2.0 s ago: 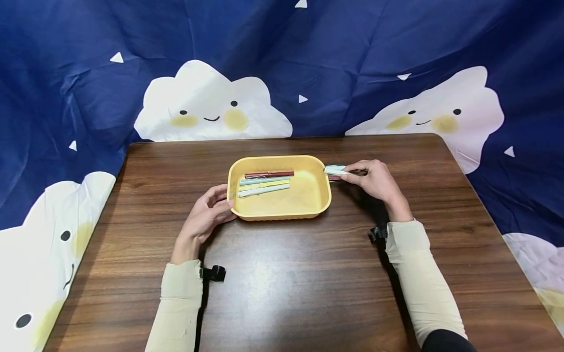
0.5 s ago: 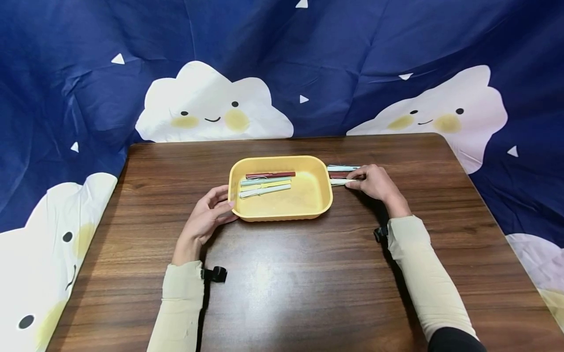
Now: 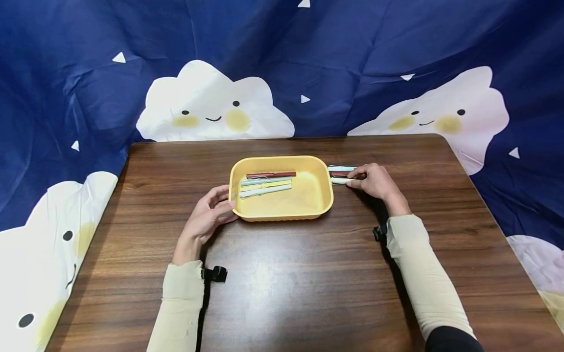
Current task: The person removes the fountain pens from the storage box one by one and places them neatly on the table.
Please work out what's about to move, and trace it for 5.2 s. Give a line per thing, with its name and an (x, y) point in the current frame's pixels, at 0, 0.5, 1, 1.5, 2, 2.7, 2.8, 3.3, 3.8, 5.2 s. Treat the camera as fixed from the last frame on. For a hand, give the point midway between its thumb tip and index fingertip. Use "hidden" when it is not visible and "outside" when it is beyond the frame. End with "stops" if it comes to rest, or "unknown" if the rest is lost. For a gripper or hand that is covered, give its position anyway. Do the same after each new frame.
right hand: (354, 180) (358, 177) (355, 171) (344, 169) (331, 169) (303, 177) (300, 178) (279, 181) (265, 188) (262, 198)

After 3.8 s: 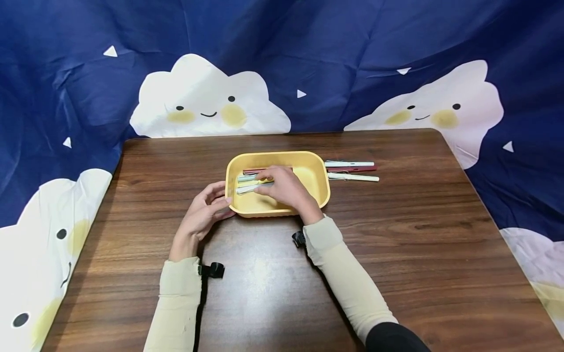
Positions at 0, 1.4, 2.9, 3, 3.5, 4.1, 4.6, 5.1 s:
pale blue fountain pen: (252, 189) (260, 192) (268, 180) (270, 180) (282, 177) (292, 176) (304, 174) (313, 173)
right hand: (261, 184) (259, 194) (271, 183) (273, 182) (280, 179) (292, 177) (303, 175) (313, 173)

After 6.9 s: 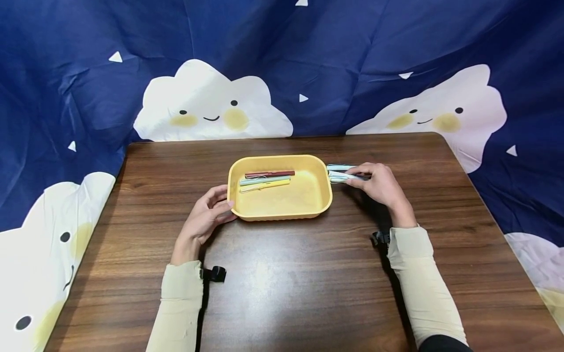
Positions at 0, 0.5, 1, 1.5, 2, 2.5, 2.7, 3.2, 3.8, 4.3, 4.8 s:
right hand: (353, 178) (354, 184) (355, 184) (354, 184) (354, 181) (349, 175) (347, 175) (334, 173) (314, 174) (299, 176) (286, 179)

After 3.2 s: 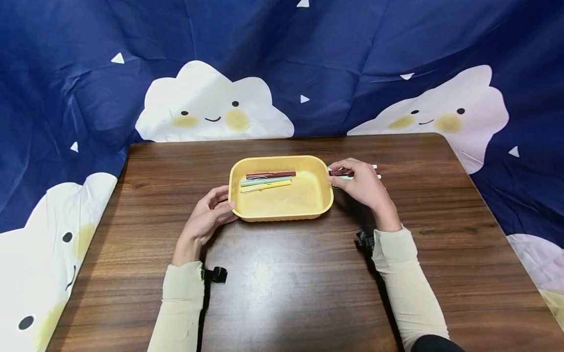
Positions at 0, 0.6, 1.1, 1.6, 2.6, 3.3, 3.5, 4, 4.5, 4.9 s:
right hand: (335, 174) (315, 175) (300, 176) (287, 180) (264, 185) (264, 192) stops

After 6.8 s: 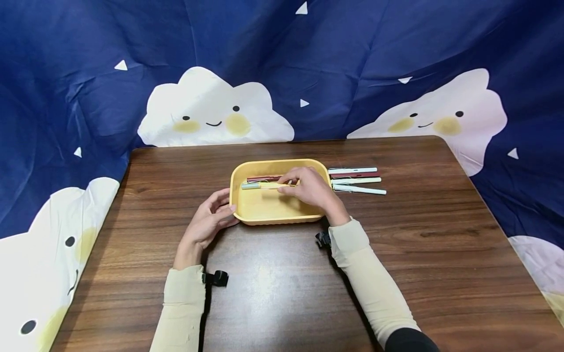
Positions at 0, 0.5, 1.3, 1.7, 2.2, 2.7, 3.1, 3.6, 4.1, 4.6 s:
yellow fountain pen: (284, 186) (292, 183) (313, 177) (330, 179) (346, 179) (355, 183) (357, 192) stops
right hand: (284, 187) (292, 184) (314, 180) (331, 180) (348, 181) (358, 183) (358, 192) stops

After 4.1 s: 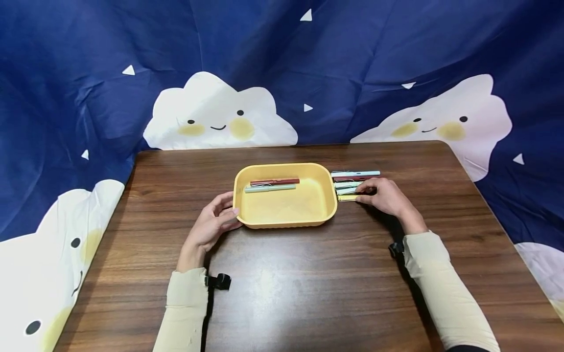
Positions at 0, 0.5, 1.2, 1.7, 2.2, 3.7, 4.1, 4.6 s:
right hand: (363, 195) (363, 192) (355, 179) (338, 175) (313, 181) (273, 187) (266, 186) (266, 191)

